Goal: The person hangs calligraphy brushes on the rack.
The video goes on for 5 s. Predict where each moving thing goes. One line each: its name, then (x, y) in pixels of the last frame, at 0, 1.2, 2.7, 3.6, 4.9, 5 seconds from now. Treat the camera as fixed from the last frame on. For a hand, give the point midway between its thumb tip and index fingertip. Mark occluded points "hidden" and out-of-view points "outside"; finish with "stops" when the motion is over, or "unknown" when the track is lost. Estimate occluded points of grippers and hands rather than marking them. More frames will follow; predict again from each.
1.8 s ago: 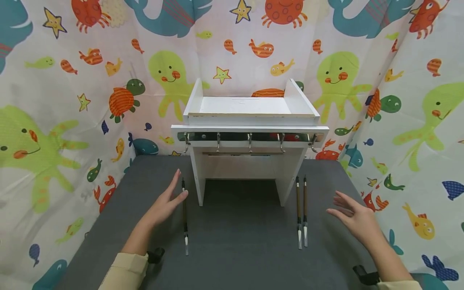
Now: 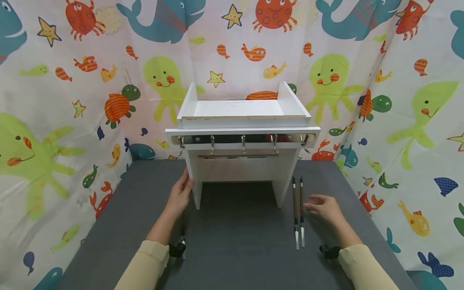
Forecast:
calligraphy brush with reddish-brown handle: (302, 211) (303, 210) (308, 201) (309, 191) (293, 191) (289, 192)
right hand: (307, 200) (304, 203) (307, 190) (308, 182) (289, 191) (286, 192)

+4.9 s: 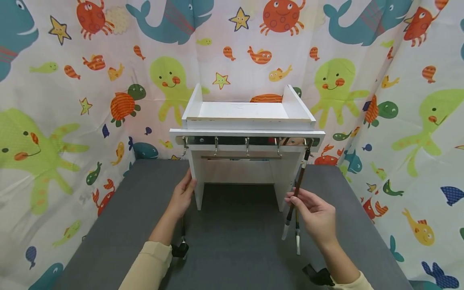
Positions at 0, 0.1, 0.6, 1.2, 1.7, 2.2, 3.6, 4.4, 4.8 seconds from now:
calligraphy brush with reddish-brown handle: (296, 194) (292, 195) (282, 199) (276, 204) (274, 203) (273, 198) (271, 185) stops
right hand: (292, 194) (289, 195) (279, 200) (274, 203) (272, 203) (271, 200) (291, 192) (301, 195) (300, 202)

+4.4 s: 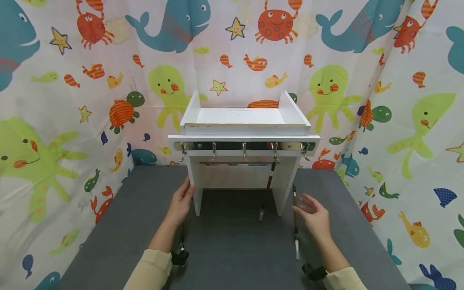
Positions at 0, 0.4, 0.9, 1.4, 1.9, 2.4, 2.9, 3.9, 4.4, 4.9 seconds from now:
calligraphy brush with light brown handle: (296, 222) (296, 222) (296, 222) (293, 221) (297, 220) (298, 217) (299, 209) (304, 194) (304, 191) (297, 192)
right hand: (298, 198) (297, 206) (298, 211) (297, 215) (297, 216) (297, 214) (297, 206) (300, 194) (298, 195) (289, 198)

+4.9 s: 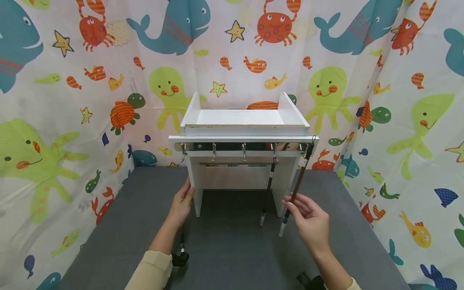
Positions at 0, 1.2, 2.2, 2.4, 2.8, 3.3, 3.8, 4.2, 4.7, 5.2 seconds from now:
calligraphy brush with light brown handle: (296, 192) (268, 203) (252, 211) (250, 209) (249, 206) (240, 190) stops
right hand: (289, 198) (263, 213) (251, 221) (250, 220) (249, 216) (252, 209) (281, 193) (302, 174) (292, 176) (291, 176)

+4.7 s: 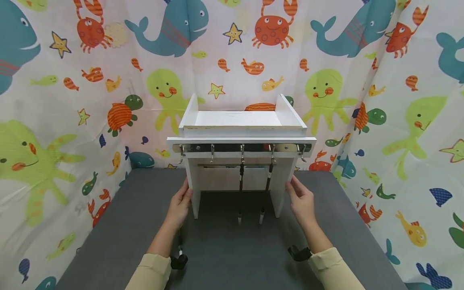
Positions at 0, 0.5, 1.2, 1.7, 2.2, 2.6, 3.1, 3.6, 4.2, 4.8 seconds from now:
calligraphy brush with dark brown handle: (181, 234) (181, 234) (181, 234) (181, 234) (181, 234) (181, 234) (177, 223) (177, 223) (173, 224) (172, 218)
left hand: (193, 181) (193, 182) (183, 189) (179, 198) (180, 206) (182, 213) (183, 213) (180, 213) (178, 215) (176, 210)

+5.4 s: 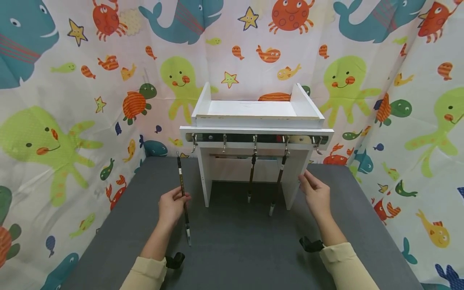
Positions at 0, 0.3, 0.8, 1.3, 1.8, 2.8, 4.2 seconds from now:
calligraphy brush with dark brown handle: (183, 200) (183, 197) (182, 194) (183, 190) (195, 190) (210, 197) (229, 180)
left hand: (187, 190) (189, 187) (188, 185) (189, 183) (202, 186) (216, 193) (223, 185)

